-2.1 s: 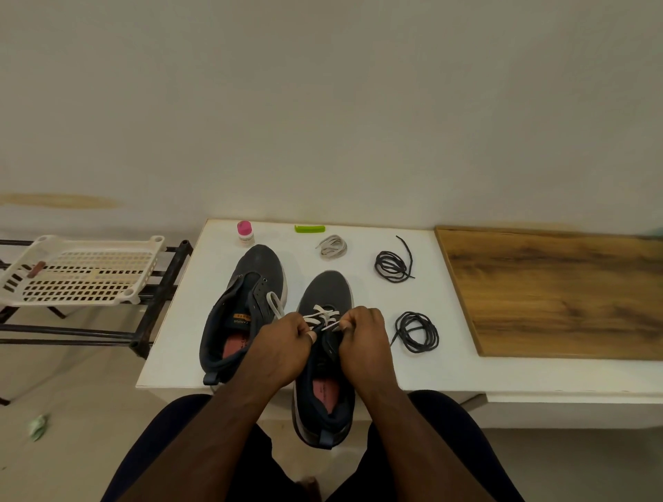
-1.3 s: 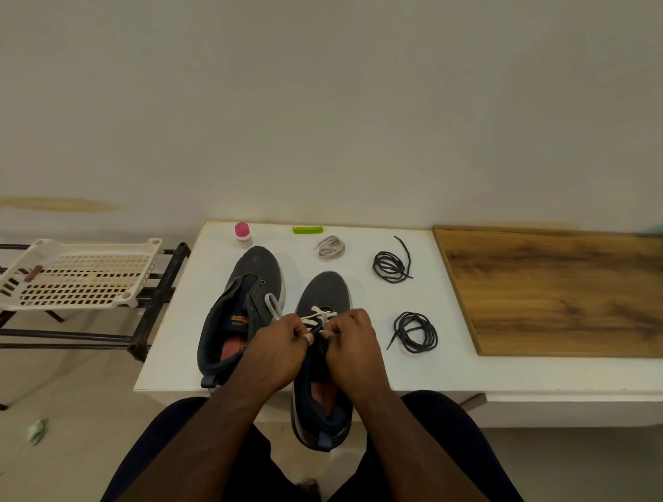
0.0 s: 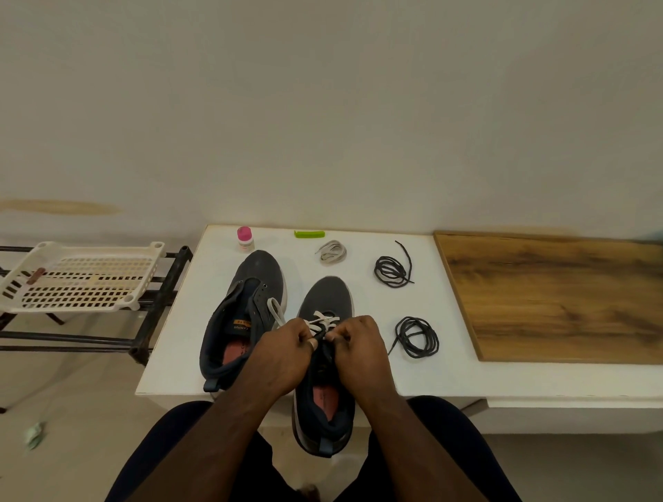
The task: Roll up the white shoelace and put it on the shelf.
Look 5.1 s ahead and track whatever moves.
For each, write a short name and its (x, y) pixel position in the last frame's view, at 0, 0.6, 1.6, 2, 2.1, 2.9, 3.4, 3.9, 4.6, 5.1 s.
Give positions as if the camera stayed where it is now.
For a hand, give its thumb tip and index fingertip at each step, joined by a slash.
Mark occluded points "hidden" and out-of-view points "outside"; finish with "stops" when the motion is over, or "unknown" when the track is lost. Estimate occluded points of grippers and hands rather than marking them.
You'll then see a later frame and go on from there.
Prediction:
white shoelace: (321, 323) (323, 324) (320, 324) (320, 324) (320, 324) (326, 323) (327, 324) (338, 329) (336, 326) (330, 324)
left hand: (311, 335)/(308, 343) (311, 334)/(308, 341) (314, 336)/(310, 343) (314, 336)/(309, 343) (314, 337)/(309, 343) (309, 322)/(313, 307) (307, 316)/(318, 309) (333, 326)/(340, 316) (334, 330)/(331, 329) (321, 325)/(328, 317)
right hand: (335, 331)/(332, 334) (347, 328)/(341, 328) (339, 333)/(335, 340) (335, 333)/(333, 330) (336, 335)/(333, 341) (326, 352)/(344, 309) (333, 349)/(349, 310) (336, 339)/(352, 314) (348, 346)/(358, 329) (347, 343)/(356, 332)

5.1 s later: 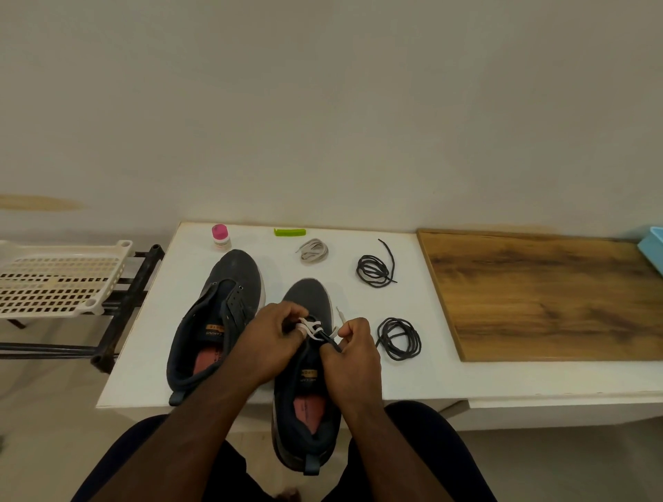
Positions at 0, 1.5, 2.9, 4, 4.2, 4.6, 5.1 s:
white shoelace: (309, 328) (298, 328) (313, 331) (310, 332) (310, 331) (294, 329) (297, 329)
left hand: (299, 329)/(307, 322) (276, 319)/(285, 322) (299, 331)/(307, 333) (295, 332)/(303, 328) (296, 333)/(303, 333) (263, 318)/(275, 310) (277, 320)/(286, 321)

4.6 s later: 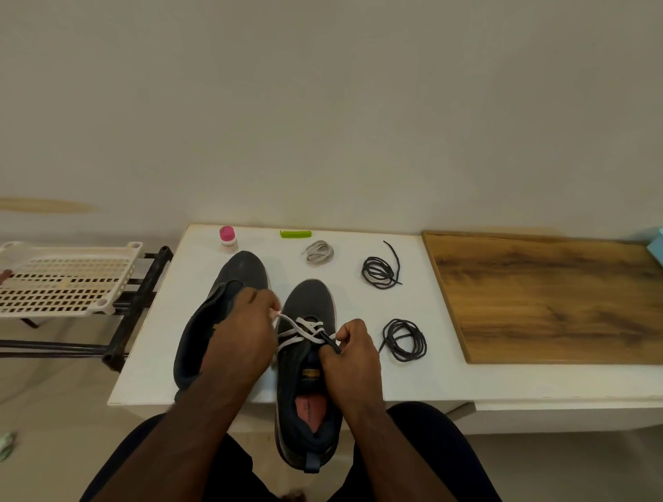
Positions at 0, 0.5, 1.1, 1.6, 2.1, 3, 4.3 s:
left hand: (269, 318)/(280, 310) (282, 320)/(292, 321) (295, 330)/(304, 331) (307, 334)/(294, 335) (296, 340)/(290, 345) stops
right hand: (328, 349)/(336, 343) (326, 353)/(335, 344) (326, 353)/(335, 345) (324, 339)/(331, 335) (307, 336)/(303, 329) (342, 324)/(334, 329) (349, 326)/(339, 327)

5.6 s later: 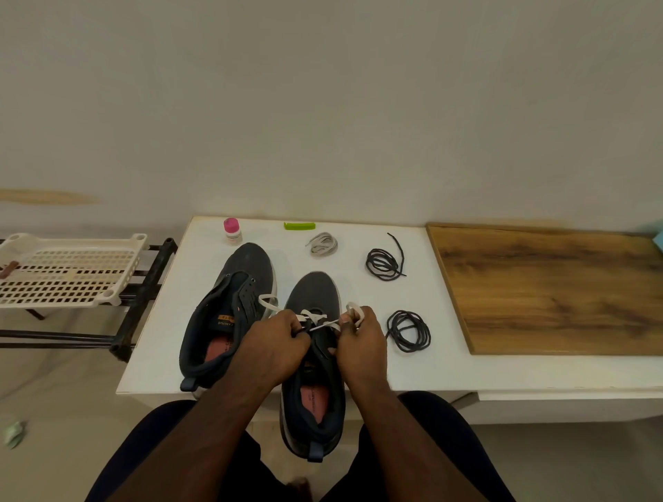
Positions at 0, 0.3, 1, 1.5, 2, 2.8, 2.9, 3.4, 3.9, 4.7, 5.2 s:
left hand: (302, 332)/(298, 335) (302, 331)/(297, 335) (301, 329)/(297, 335) (302, 330)/(299, 334) (301, 330)/(298, 335) (309, 329)/(300, 336) (308, 323)/(298, 334) (313, 313)/(324, 309) (289, 303)/(294, 307) (308, 307)/(314, 304) (298, 301)/(305, 292)
right hand: (344, 312)/(341, 313) (327, 328)/(322, 329) (313, 333)/(308, 328) (322, 327)/(319, 313) (313, 335)/(311, 329) (345, 317)/(357, 288) (342, 321)/(353, 293) (335, 335)/(337, 308) (333, 334)/(339, 317) (332, 334)/(338, 324) (332, 334)/(338, 325)

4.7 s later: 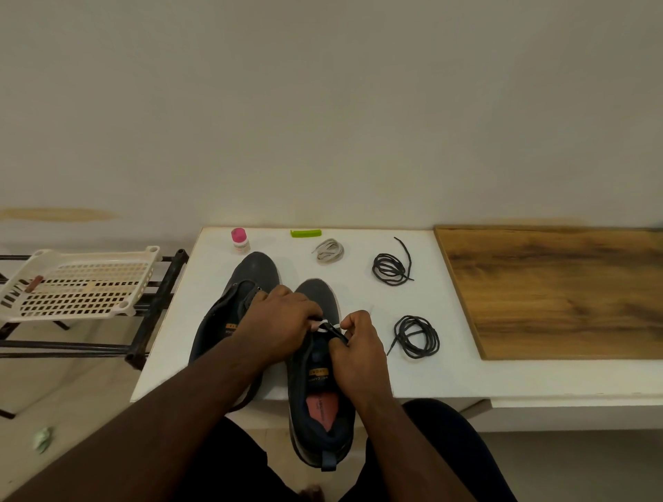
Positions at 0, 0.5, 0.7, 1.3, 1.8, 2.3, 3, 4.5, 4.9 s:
white shoelace: (323, 326) (312, 325) (321, 326) (319, 326) (309, 327) (299, 321) (318, 327) (314, 323) (321, 327)
left hand: (312, 315)/(318, 312) (302, 309)/(309, 300) (311, 315)/(313, 314) (311, 317)/(312, 317) (299, 306)/(303, 297) (285, 296)/(285, 291) (307, 321)/(315, 318) (296, 307)/(301, 305) (312, 321)/(316, 316)

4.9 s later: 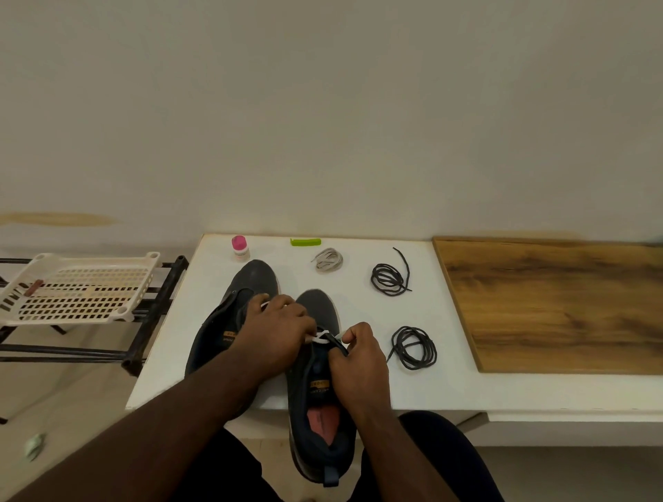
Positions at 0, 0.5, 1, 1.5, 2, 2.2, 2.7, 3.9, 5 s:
white shoelace: (319, 336) (290, 329) (287, 317) (284, 318) (292, 320) (290, 320) (289, 320) (301, 323) (304, 326)
left hand: (310, 330)/(314, 325) (270, 310)/(277, 301) (316, 350)/(308, 346) (305, 343)/(307, 347) stops
right hand: (338, 352)/(344, 347) (337, 350)/(345, 344) (335, 342)/(328, 350) (320, 339)/(317, 336) (341, 329)/(334, 329) (321, 338)/(321, 316) (317, 342)/(316, 337) (344, 333)/(337, 329) (347, 335)/(341, 331)

